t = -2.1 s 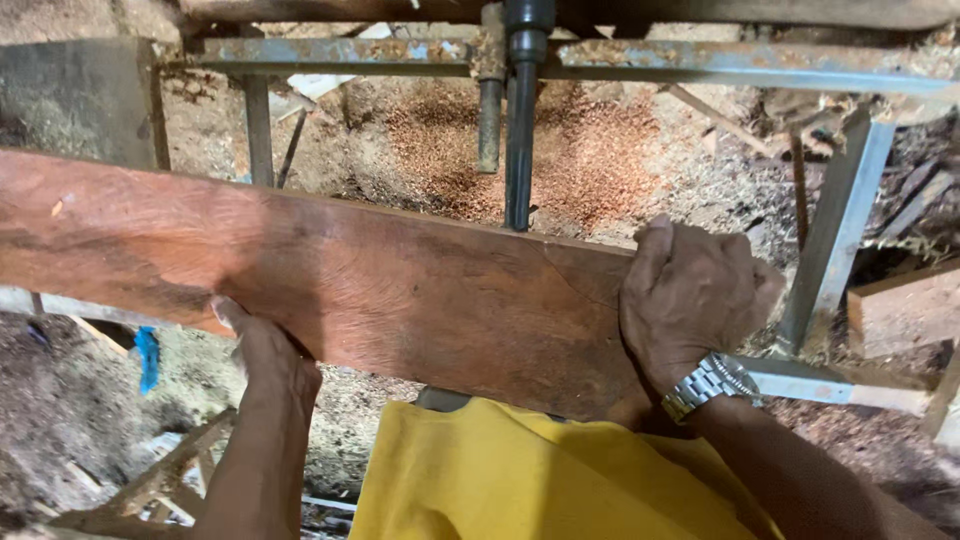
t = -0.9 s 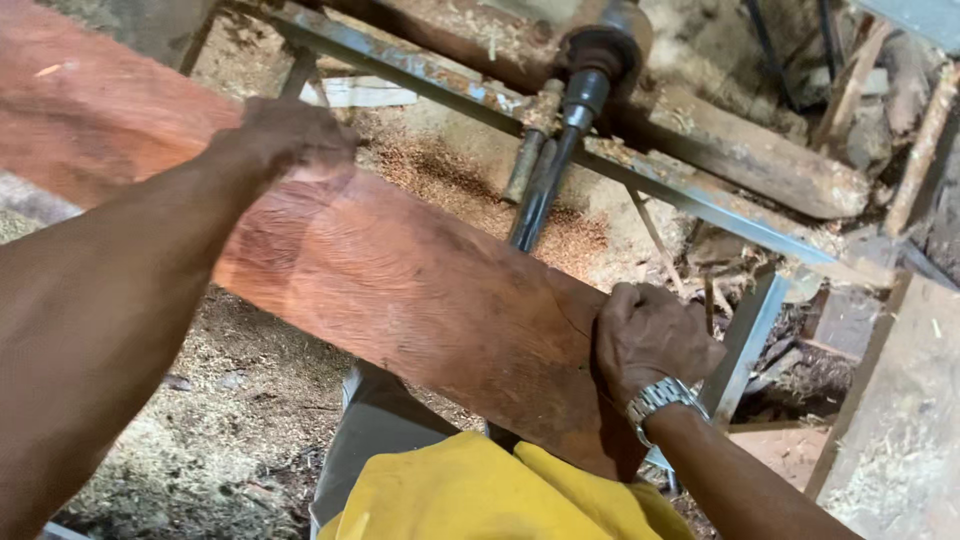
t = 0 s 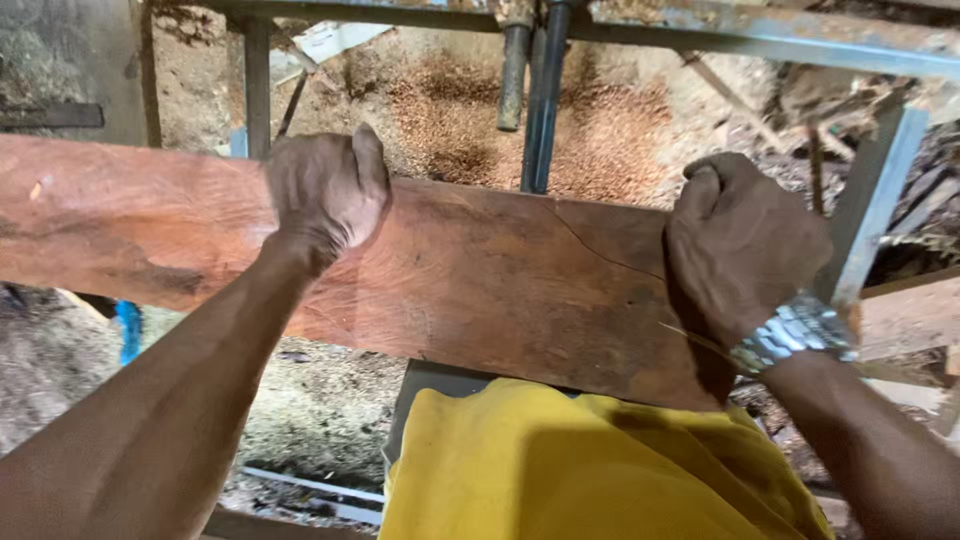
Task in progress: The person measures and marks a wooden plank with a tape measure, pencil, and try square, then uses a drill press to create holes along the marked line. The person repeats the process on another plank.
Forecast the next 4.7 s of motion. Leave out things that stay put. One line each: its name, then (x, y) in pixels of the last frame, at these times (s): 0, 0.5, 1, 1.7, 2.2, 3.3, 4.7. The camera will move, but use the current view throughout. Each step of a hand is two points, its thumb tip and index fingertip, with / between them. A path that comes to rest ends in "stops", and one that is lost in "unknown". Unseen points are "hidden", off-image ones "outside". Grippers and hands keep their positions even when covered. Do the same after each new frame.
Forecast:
long reddish wooden plank: (345, 267) (372, 251) (370, 250) (369, 246) (325, 236) (377, 248) (376, 228)
left hand: (378, 132)/(361, 185) (378, 140)/(363, 184) (380, 137)/(358, 180) (337, 127)/(328, 173) (305, 130)/(298, 174) (355, 131)/(338, 185) (351, 121)/(338, 178)
right hand: (700, 172)/(703, 195) (838, 117)/(707, 176) (842, 119)/(708, 182) (785, 130)/(670, 178) (730, 112)/(657, 168) (746, 106)/(693, 182) (853, 109)/(732, 123)

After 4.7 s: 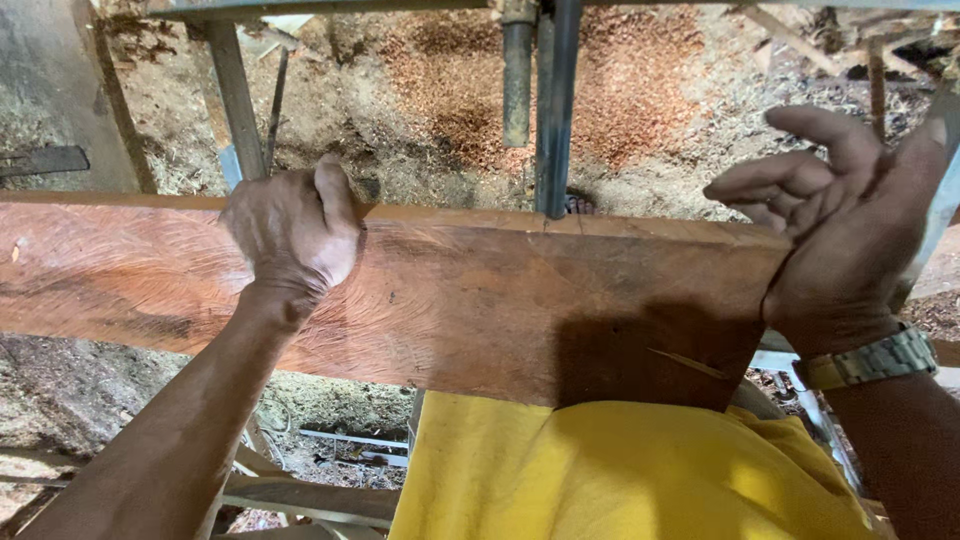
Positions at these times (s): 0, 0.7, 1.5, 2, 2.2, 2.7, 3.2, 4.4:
left hand: (333, 162)/(330, 221) (337, 162)/(334, 220) (338, 161)/(333, 218) (335, 160)/(328, 214) (333, 162)/(329, 222) (330, 168)/(321, 218) (351, 146)/(370, 192) (446, 201)/(430, 183)
right hand: (939, 146)/(775, 128) (862, 105)/(704, 169) (844, 102)/(744, 185) (833, 101)/(731, 196) (827, 92)/(718, 177) (782, 106)/(724, 193) (741, 128)/(727, 187) (691, 212)/(883, 190)

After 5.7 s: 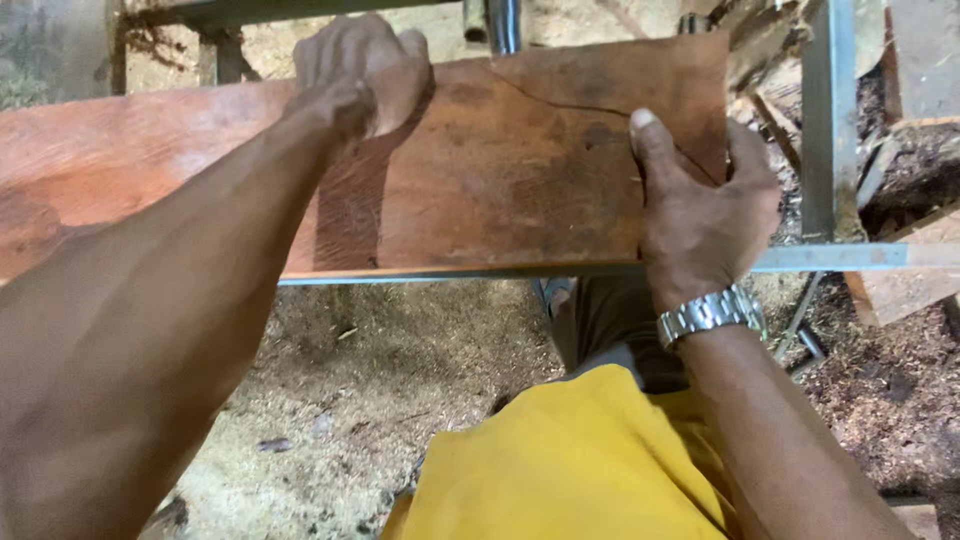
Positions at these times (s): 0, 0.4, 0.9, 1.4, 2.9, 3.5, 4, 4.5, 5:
long reddish wooden plank: (360, 177) (354, 175) (347, 176) (346, 177) (349, 175) (348, 173) (286, 181) (210, 210) (221, 208)
left hand: (407, 44)/(389, 94) (404, 31)/(388, 76) (408, 44)/(390, 86) (410, 46)/(393, 92) (405, 47)/(389, 85) (403, 46)/(388, 84) (363, 59)/(352, 63) (210, 195)/(227, 270) (211, 204)/(283, 250)
right hand: (642, 124)/(700, 130) (643, 118)/(690, 126) (645, 119)/(688, 121) (644, 119)/(687, 120) (645, 116)/(688, 130) (641, 115)/(696, 121) (640, 118)/(698, 120) (639, 124)/(693, 126) (633, 121)/(725, 124)

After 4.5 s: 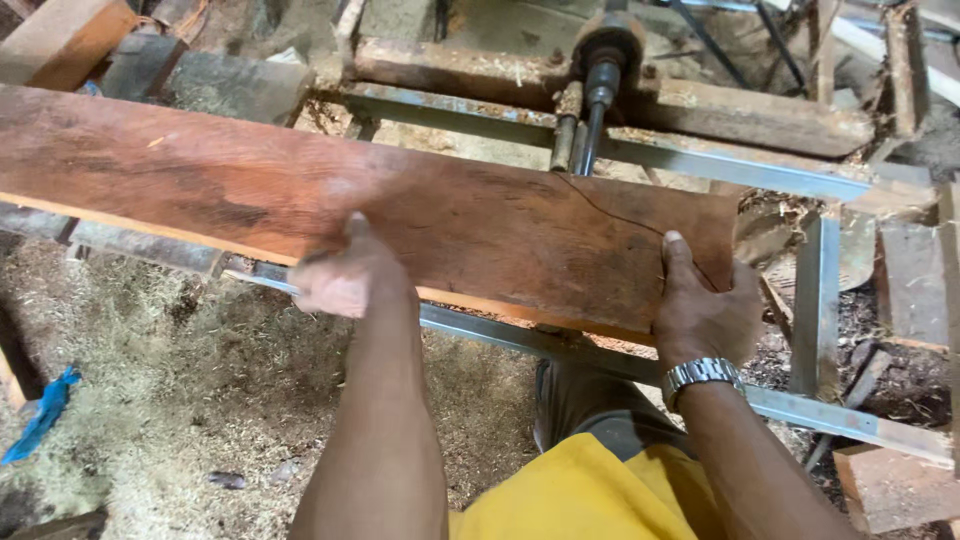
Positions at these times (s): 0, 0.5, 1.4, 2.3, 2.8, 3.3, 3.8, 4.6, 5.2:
long reddish wooden plank: (353, 210) (360, 211) (340, 211) (344, 208) (366, 207) (428, 206) (435, 204) (391, 213) (411, 216)
left hand: (351, 203)/(330, 260) (348, 209)/(373, 261) (329, 212)/(341, 260) (329, 210)/(345, 260) (322, 200)/(359, 256) (386, 179)/(318, 186) (486, 135)/(468, 173) (478, 151)/(440, 191) (415, 156)/(382, 192)
right hand: (671, 240)/(708, 256) (667, 238)/(731, 262) (665, 240)/(733, 272) (669, 237)/(717, 275) (679, 238)/(714, 284) (695, 223)/(693, 285) (697, 212)/(687, 267) (726, 217)/(720, 262) (756, 244)/(733, 300)

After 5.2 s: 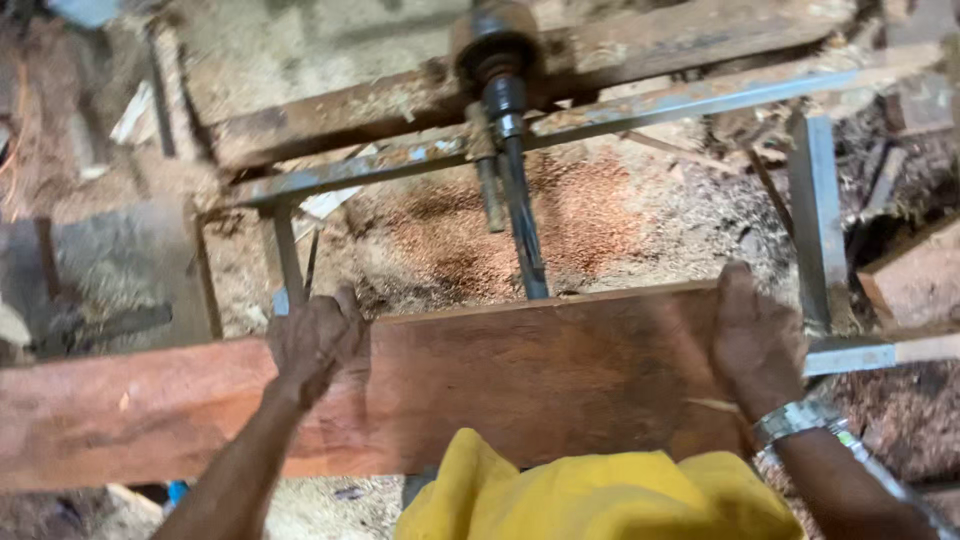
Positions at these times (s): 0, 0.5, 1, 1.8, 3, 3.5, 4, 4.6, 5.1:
long reddish wooden plank: (382, 390) (421, 375) (432, 289) (450, 349) (348, 413) (353, 412) (375, 415) outside outside
left hand: (349, 281)/(340, 336) (418, 257)/(395, 318) (428, 298)/(357, 253) (551, 383)/(501, 316) (540, 414)/(498, 346) (543, 419)/(494, 350) (570, 433)/(521, 335) (467, 432)/(401, 383) outside
right hand: (739, 261)/(729, 328) (868, 228)/(855, 290) (904, 130)/(873, 145) (890, 194)/(897, 202) unknown

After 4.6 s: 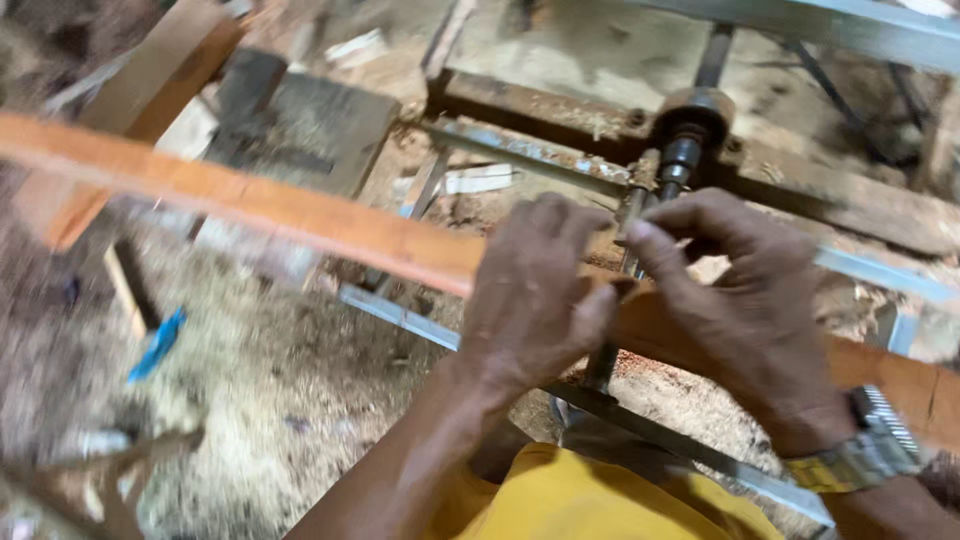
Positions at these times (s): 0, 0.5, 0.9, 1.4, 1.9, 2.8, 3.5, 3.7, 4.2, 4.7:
long reddish wooden plank: (458, 267) (602, 372) (602, 372) hidden hidden hidden hidden hidden hidden hidden
left hand: (607, 285)/(599, 220) (494, 424)/(464, 393) outside outside outside outside outside outside outside outside
right hand: (639, 234)/(643, 236) (492, 436)/(478, 414) outside outside outside outside outside outside outside outside

